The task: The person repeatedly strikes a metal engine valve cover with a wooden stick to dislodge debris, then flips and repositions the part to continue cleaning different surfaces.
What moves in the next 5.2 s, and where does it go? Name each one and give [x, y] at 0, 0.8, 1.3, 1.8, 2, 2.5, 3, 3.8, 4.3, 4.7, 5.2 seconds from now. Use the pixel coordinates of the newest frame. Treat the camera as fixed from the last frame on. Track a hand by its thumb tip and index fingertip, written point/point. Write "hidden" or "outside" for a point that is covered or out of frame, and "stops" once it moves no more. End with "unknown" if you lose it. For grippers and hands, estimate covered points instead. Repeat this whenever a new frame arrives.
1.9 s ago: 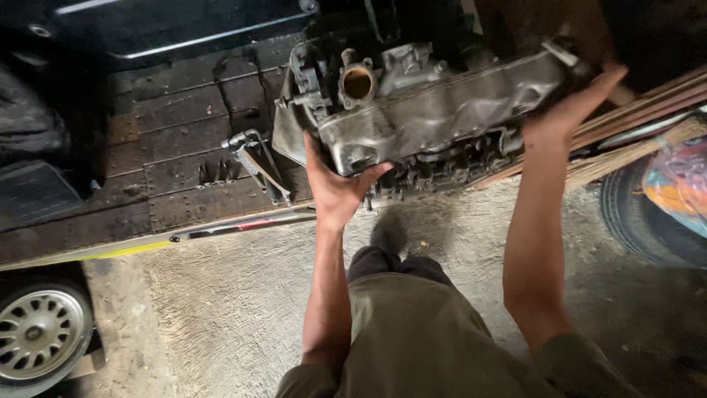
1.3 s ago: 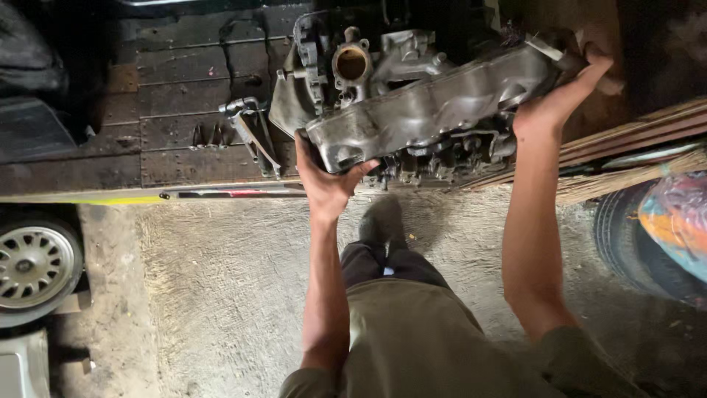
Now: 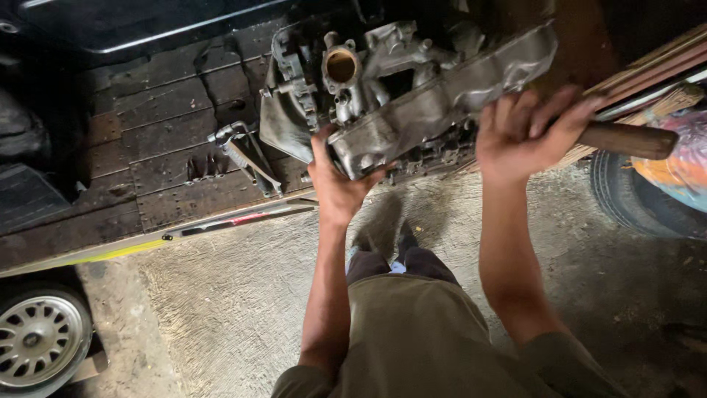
wooden-handled stick brush: [580, 133] [544, 136] [522, 153] [510, 158] [532, 145] [496, 161] [503, 160] [536, 142] [557, 120] [592, 92] [573, 109]
right hand: [593, 101]/[538, 129] [532, 101]/[505, 131] [512, 127]/[489, 148] [502, 140]/[482, 159] [521, 123]/[502, 144] [490, 135]/[475, 153] [489, 133]/[474, 144] [543, 111]/[514, 143] [555, 86]/[527, 115] [612, 55]/[568, 98] [576, 75]/[543, 106]

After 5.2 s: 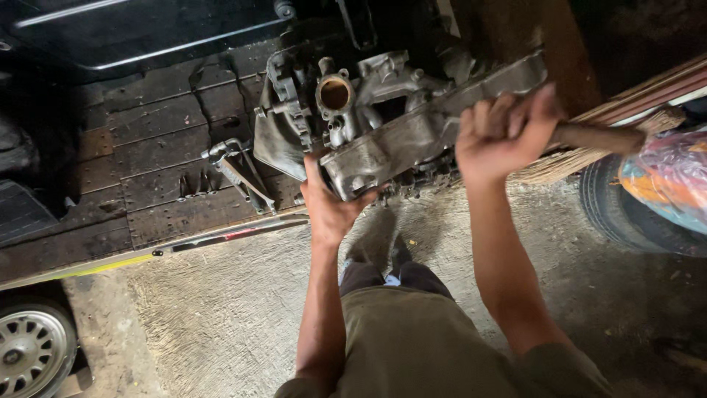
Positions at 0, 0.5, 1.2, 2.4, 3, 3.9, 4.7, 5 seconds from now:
wooden-handled stick brush: [547, 133] [482, 180] [481, 182] [457, 98] [465, 90] [479, 101] [477, 116] [483, 130]
left hand: [383, 186]/[331, 149] [366, 176]/[342, 148] [386, 181]/[337, 144] [391, 175]/[340, 146] stops
right hand: [548, 101]/[519, 129] [471, 154]/[462, 172] [472, 157]/[456, 180] [410, 81]/[429, 120] [426, 63]/[436, 107] [444, 76]/[450, 119] [449, 90]/[444, 126] [464, 90]/[454, 123]

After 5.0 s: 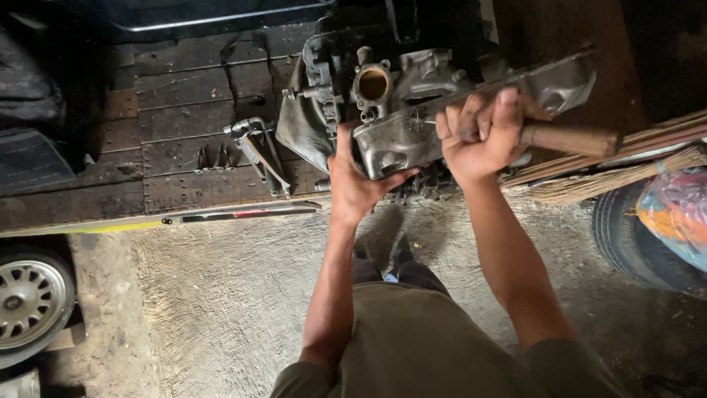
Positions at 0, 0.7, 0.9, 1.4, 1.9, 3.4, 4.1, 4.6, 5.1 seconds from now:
metal engine valve cover: [473, 113] [474, 122] [484, 122] [480, 123] [481, 127] [483, 131] [478, 134] [485, 129] [489, 129]
wooden-handled stick brush: [519, 134] [519, 173] [469, 211] [515, 196] [530, 142] [462, 136] [469, 126] [523, 199] [477, 218]
left hand: [414, 170]/[368, 128] [412, 176]/[367, 131] [418, 178]/[372, 132] [418, 180]/[372, 134] [421, 180]/[378, 137] [417, 179]/[376, 138] [418, 180]/[376, 139] [419, 180]/[378, 136] [417, 182]/[383, 135]
right hand: [508, 91]/[489, 125] [501, 147]/[488, 135] [462, 190]/[445, 182] [499, 173]/[475, 177] [483, 145]/[507, 118] [411, 158]/[441, 108] [440, 126]/[443, 113] [515, 187]/[496, 159] [464, 197]/[446, 187]

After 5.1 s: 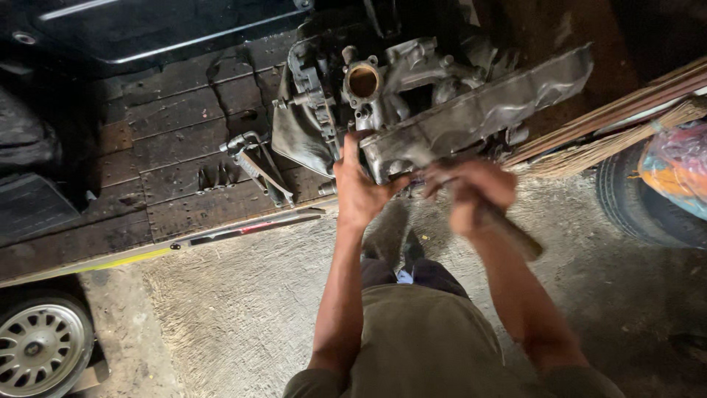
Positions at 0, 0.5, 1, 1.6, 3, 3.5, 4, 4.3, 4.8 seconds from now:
metal engine valve cover: [476, 115] [479, 112] [477, 115] [488, 116] [453, 157] [372, 140] [285, 182] [277, 204] [332, 201]
wooden-handled stick brush: [475, 205] [510, 188] [423, 219] [485, 203] [549, 134] [515, 125] [407, 138] [382, 184] [422, 178]
left hand: [412, 175]/[372, 133] [412, 175]/[371, 134] [404, 178]/[370, 135] [420, 180]/[373, 132] [418, 189]/[387, 142] [352, 185]/[227, 140] [293, 227]/[248, 208] [264, 233]/[263, 218] [287, 202]/[299, 190]
right hand: [459, 185]/[441, 177] [493, 170]/[469, 153] [418, 203]/[405, 194] [481, 186]/[461, 171] [526, 115]/[530, 109] [479, 91]/[475, 97] [368, 124]/[363, 120] [345, 173]/[345, 176] [402, 179]/[405, 155]

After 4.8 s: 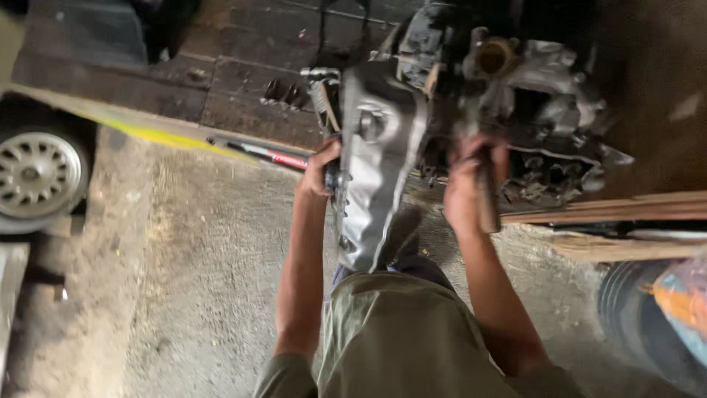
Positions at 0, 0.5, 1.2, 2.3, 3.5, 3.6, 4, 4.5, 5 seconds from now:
metal engine valve cover: [376, 166] [474, 162] [555, 140] [529, 131] [537, 130] [530, 134] stops
wooden-handled stick brush: [483, 171] [636, 162] outside [654, 172] outside [701, 157] outside outside outside
left hand: [337, 145]/[351, 141] [467, 115]/[458, 115] [583, 94]/[543, 99] [524, 135]/[564, 86] [542, 126]/[552, 104] [548, 118]/[553, 104] [540, 126]/[553, 102] [536, 122]/[546, 102] [534, 123]/[550, 101]
right hand: [466, 162]/[476, 146] [598, 154]/[622, 138] outside [642, 153]/[660, 149] [683, 160]/[685, 163] [653, 149]/[655, 155] [689, 170]/[695, 175] outside/[699, 175] [680, 170]/[675, 175]

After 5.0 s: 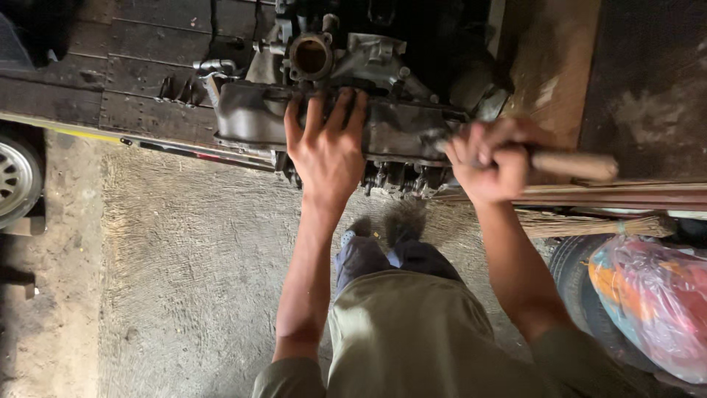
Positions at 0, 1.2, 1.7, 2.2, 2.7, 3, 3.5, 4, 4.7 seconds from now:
metal engine valve cover: [344, 124] [334, 119] [330, 120] [326, 115] [328, 119] [326, 117] [322, 115] [328, 118] [335, 135]
wooden-handled stick brush: [525, 157] [541, 133] [534, 134] [509, 138] [489, 124] [509, 128] [511, 131] [563, 146] [572, 156]
left hand: [345, 115]/[358, 90] [345, 110]/[350, 87] [331, 110]/[347, 89] [334, 108]/[345, 84] [335, 104]/[348, 89] [332, 110]/[344, 89] [331, 110]/[340, 85] [332, 106]/[344, 86] [344, 126]/[357, 101]
right hand: [495, 155]/[492, 160] [506, 133]/[505, 140] [499, 138]/[497, 147] [465, 144]/[469, 150] [453, 128]/[454, 132] [467, 130]/[470, 130] [480, 136]/[478, 145] [544, 142]/[538, 151] [557, 141]/[553, 150]

